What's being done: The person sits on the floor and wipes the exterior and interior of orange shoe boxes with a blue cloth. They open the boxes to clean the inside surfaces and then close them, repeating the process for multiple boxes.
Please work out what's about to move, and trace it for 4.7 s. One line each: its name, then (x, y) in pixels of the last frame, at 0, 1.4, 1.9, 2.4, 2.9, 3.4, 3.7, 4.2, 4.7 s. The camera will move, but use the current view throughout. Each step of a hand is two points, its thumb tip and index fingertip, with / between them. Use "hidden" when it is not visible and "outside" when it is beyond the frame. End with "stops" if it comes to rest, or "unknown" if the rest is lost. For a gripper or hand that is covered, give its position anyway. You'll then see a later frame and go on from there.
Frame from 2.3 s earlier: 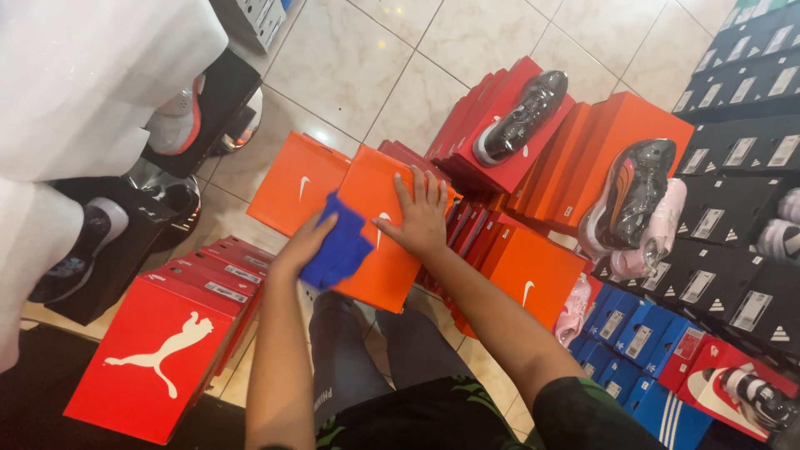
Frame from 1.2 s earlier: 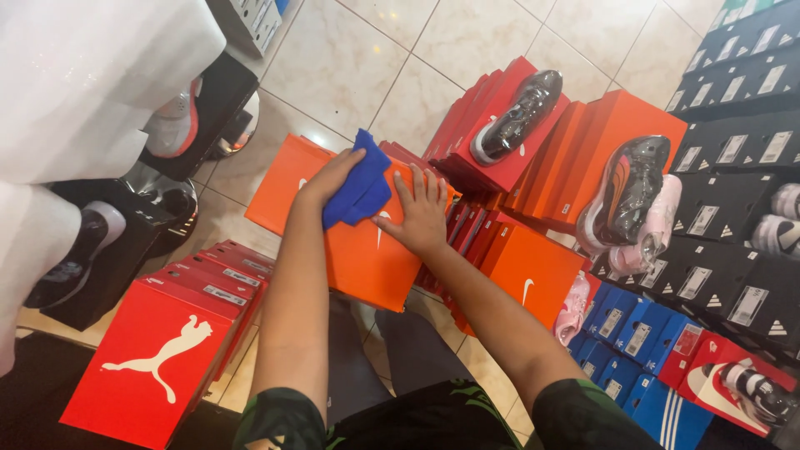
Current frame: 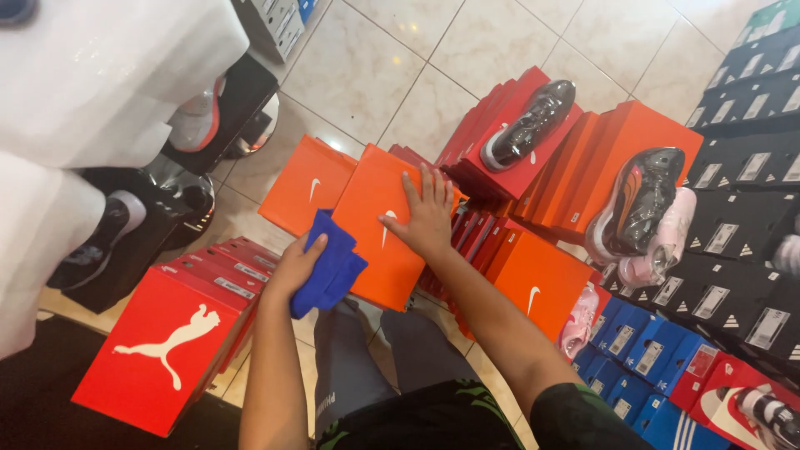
blue cloth: (329, 266) (502, 278) (492, 262) (478, 248) (494, 266) (498, 264) (484, 308) (490, 306) (492, 289)
orange Nike shoe box: (385, 229) (451, 270) (445, 274) (445, 270) (438, 266) (443, 266) (435, 266) (441, 269) (445, 269)
left hand: (332, 234)/(331, 233) (511, 303)/(537, 269) (510, 283)/(524, 254) (500, 267)/(511, 235) (502, 291)/(531, 257) (506, 295)/(539, 258) (473, 350)/(518, 322) (486, 354)/(526, 312) (496, 339)/(531, 297)
right hand: (378, 219)/(405, 173) (535, 317)/(532, 281) (531, 314)/(525, 277) (534, 307)/(526, 272) (527, 304)/(520, 271) (532, 302)/(523, 267) (524, 307)/(517, 277) (528, 307)/(524, 278) (530, 309)/(525, 277)

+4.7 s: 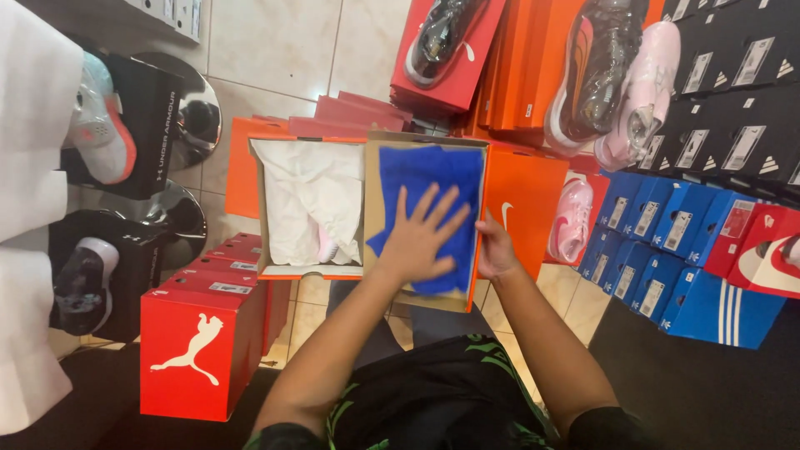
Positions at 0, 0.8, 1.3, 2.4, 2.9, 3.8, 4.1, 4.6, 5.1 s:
blue cloth: (429, 215) (394, 220) (425, 208) (404, 209) (342, 250) (278, 230) (254, 176) (271, 241) (276, 262)
orange Nike shoe box: (369, 215) (364, 217) (363, 216) (363, 217) (337, 230) (301, 208) (300, 212) (299, 209) (302, 205)
left hand: (453, 263)/(469, 208) (426, 269)/(431, 211) (451, 263)/(463, 204) (441, 256)/(437, 197) (313, 248)/(305, 238) (261, 218)/(253, 205) (243, 165)/(227, 153) (259, 220)/(251, 210) (269, 250)/(251, 242)
right hand: (471, 222)/(459, 189) (465, 226)/(452, 189) (468, 221)/(452, 189) (466, 211)/(450, 182) (390, 238)/(414, 177) (308, 225)/(293, 177) (295, 226)/(289, 180) (292, 222)/(289, 178) (297, 219)/(294, 175)

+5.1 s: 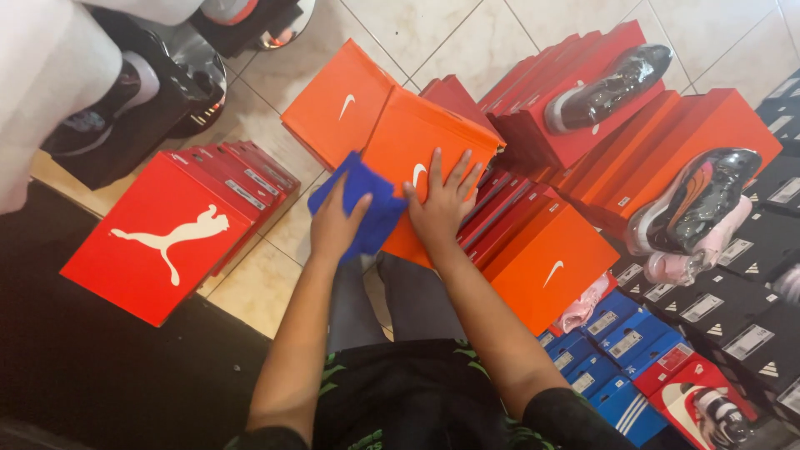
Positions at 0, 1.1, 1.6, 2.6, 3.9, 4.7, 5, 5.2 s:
blue cloth: (360, 206) (395, 183) (415, 155) (425, 136) (379, 176) (512, 236) (519, 227) (512, 233)
orange Nike shoe box: (420, 177) (410, 176) (399, 201) (408, 200) (413, 177) (455, 225) stops
left hand: (368, 193)/(347, 173) (439, 234)/(404, 182) (360, 207)/(320, 179) (365, 208)/(341, 188) (377, 155)/(348, 139) (517, 247)/(547, 209) (526, 230)/(561, 212) (519, 244)/(549, 220)
right hand: (405, 185)/(436, 150) (487, 182)/(499, 154) (388, 188)/(383, 151) (405, 122)/(418, 108) (437, 176)/(445, 146) (570, 272)/(536, 235) (568, 265)/(545, 236) (571, 268)/(547, 244)

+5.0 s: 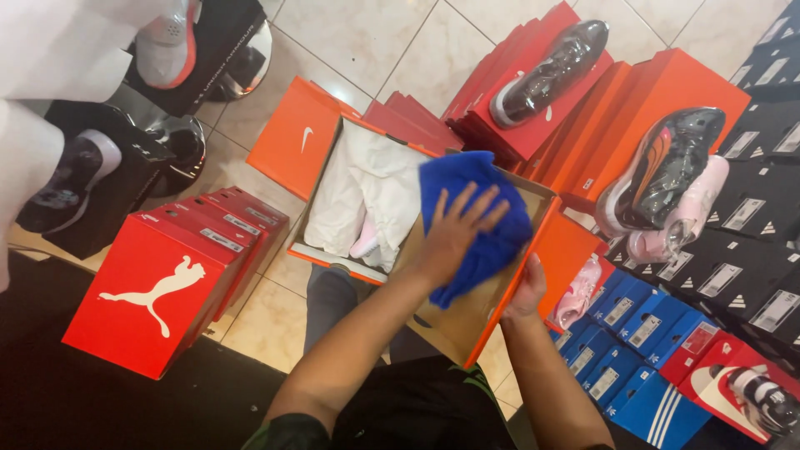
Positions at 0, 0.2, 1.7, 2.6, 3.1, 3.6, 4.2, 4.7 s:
blue cloth: (475, 225) (470, 232) (365, 287) (260, 367) (301, 365) (449, 313) (445, 278) (364, 175)
orange Nike shoe box: (422, 234) (423, 233) (378, 185) (301, 272) (337, 251) (528, 202) (541, 218) (535, 190)
left hand: (483, 227)/(510, 203) (481, 242)/(503, 213) (336, 240)/(335, 233) (250, 315)/(251, 303) (285, 310)/(284, 295) (464, 266)/(446, 235) (467, 238)/(460, 224) (304, 146)/(321, 132)
right hand: (535, 251)/(508, 227) (540, 253)/(513, 233) (395, 168)/(408, 148) (345, 263)/(335, 215) (419, 248)/(428, 200) (539, 263)/(568, 241) (577, 263)/(616, 251) (398, 204)/(419, 154)

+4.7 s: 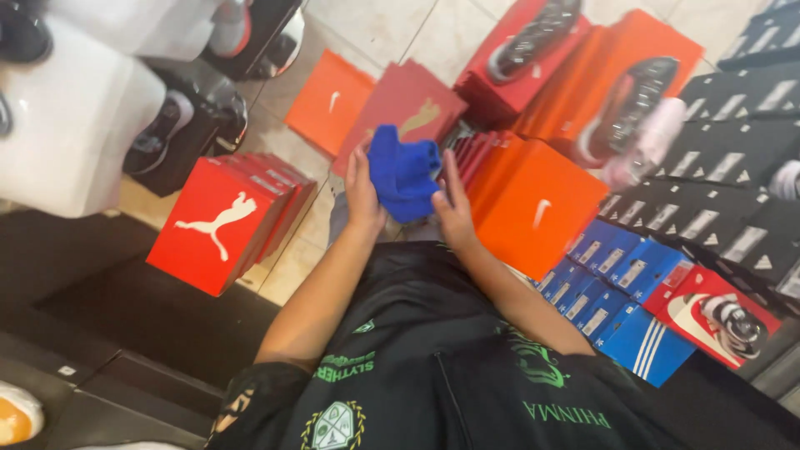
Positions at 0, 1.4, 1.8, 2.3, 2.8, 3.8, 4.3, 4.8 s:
blue cloth: (404, 172) (325, 36) (314, 31) (342, 35) (425, 69) (358, 91) (372, 102) (365, 108)
orange Nike shoe box: (330, 103) (322, 85) (308, 75) (310, 98) (383, 123) (397, 127) (391, 130) (386, 128)
left hand: (359, 150)/(370, 140) (286, 88)/(286, 91) (270, 80)/(270, 84) (260, 99)/(261, 105) (344, 123)/(336, 136) (325, 114)/(326, 93) (330, 100)/(331, 87) (330, 93)/(341, 70)
right hand: (431, 195)/(447, 156) (327, 31)/(330, 36) (316, 25)/(323, 26) (354, 43)/(347, 12) (426, 93)/(434, 60) (344, 112)/(358, 78) (361, 111)/(367, 96) (348, 122)/(356, 99)

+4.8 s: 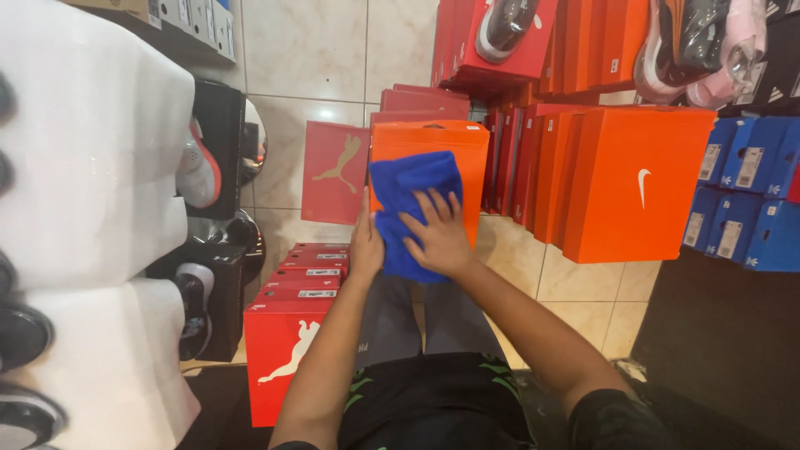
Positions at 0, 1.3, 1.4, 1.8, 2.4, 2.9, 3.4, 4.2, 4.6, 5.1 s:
blue cloth: (416, 210) (415, 162) (400, 181) (431, 156) (409, 152) (433, 151) (426, 188) (442, 161) (452, 217) (440, 228)
left hand: (372, 219)/(368, 189) (371, 219)/(364, 199) (368, 225)/(364, 203) (377, 217)/(368, 194) (399, 218)/(366, 191) (396, 214)/(367, 188) (394, 219)/(374, 191) (384, 210)/(377, 189) stops
right hand: (408, 235)/(402, 208) (400, 186)/(395, 150) (391, 210)/(381, 174) (413, 185)/(407, 146) (393, 143)/(409, 121) (419, 137)/(433, 121) (415, 213)/(407, 180) (422, 183)/(433, 147) (436, 230)/(444, 199) (423, 246)/(414, 209)

